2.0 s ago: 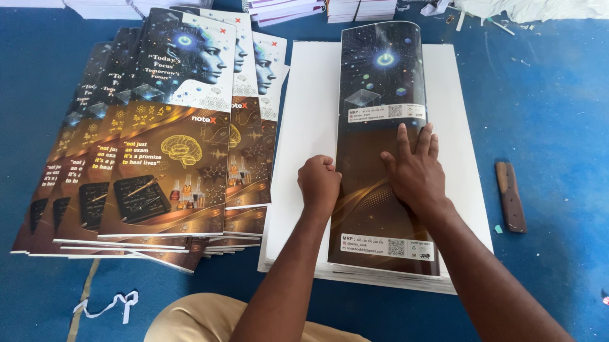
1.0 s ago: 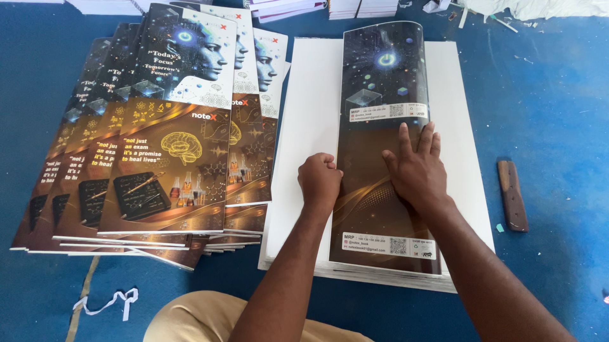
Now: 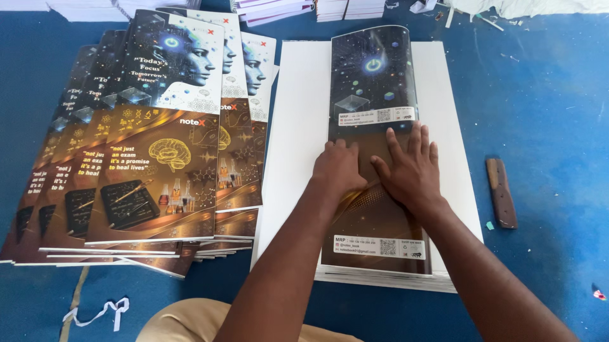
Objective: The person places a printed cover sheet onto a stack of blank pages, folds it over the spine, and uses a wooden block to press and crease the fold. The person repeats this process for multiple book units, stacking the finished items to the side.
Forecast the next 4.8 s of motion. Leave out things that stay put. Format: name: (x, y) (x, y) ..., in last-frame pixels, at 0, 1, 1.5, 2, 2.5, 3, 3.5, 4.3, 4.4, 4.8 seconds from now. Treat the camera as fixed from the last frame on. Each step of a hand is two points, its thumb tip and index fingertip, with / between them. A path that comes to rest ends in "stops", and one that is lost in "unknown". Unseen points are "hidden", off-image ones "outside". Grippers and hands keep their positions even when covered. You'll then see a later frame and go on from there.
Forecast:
dark wooden block: (501, 193) (501, 193) (501, 193) (501, 193) (501, 193) (499, 190) (498, 189) (500, 187) (500, 180) (468, 150)
left hand: (360, 183)/(351, 151) (363, 195)/(356, 150) (364, 194)/(361, 147) (370, 204)/(358, 146) (371, 205)/(358, 146) (372, 206)/(359, 145) (371, 206)/(359, 146) (367, 210)/(356, 148) stops
right hand: (373, 159)/(391, 128) (374, 160)/(400, 130) (373, 160)/(400, 130) (376, 158)/(401, 129) (405, 153)/(416, 128) (470, 162)/(471, 152) (495, 180)/(511, 168) (490, 184)/(499, 182) (493, 177)/(502, 171) (463, 159)/(465, 148)

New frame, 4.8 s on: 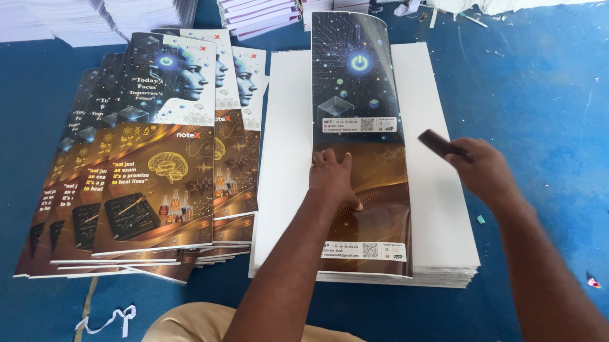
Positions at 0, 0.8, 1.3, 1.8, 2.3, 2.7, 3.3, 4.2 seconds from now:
dark wooden block: (447, 148) (396, 180) (397, 192) (400, 177) (395, 163) (394, 151) (390, 135) (390, 115)
left hand: (358, 212)/(344, 153) (358, 212)/(345, 154) (356, 212)/(354, 155) (359, 211)/(353, 154) (358, 212)/(349, 146) (357, 211)/(349, 142) stops
right hand: (448, 156)/(449, 146) (400, 188)/(394, 172) (404, 196)/(398, 184) (405, 182)/(400, 169) (402, 170)/(399, 154) (399, 158)/(396, 142) (398, 141)/(396, 126) (398, 122)/(398, 108)

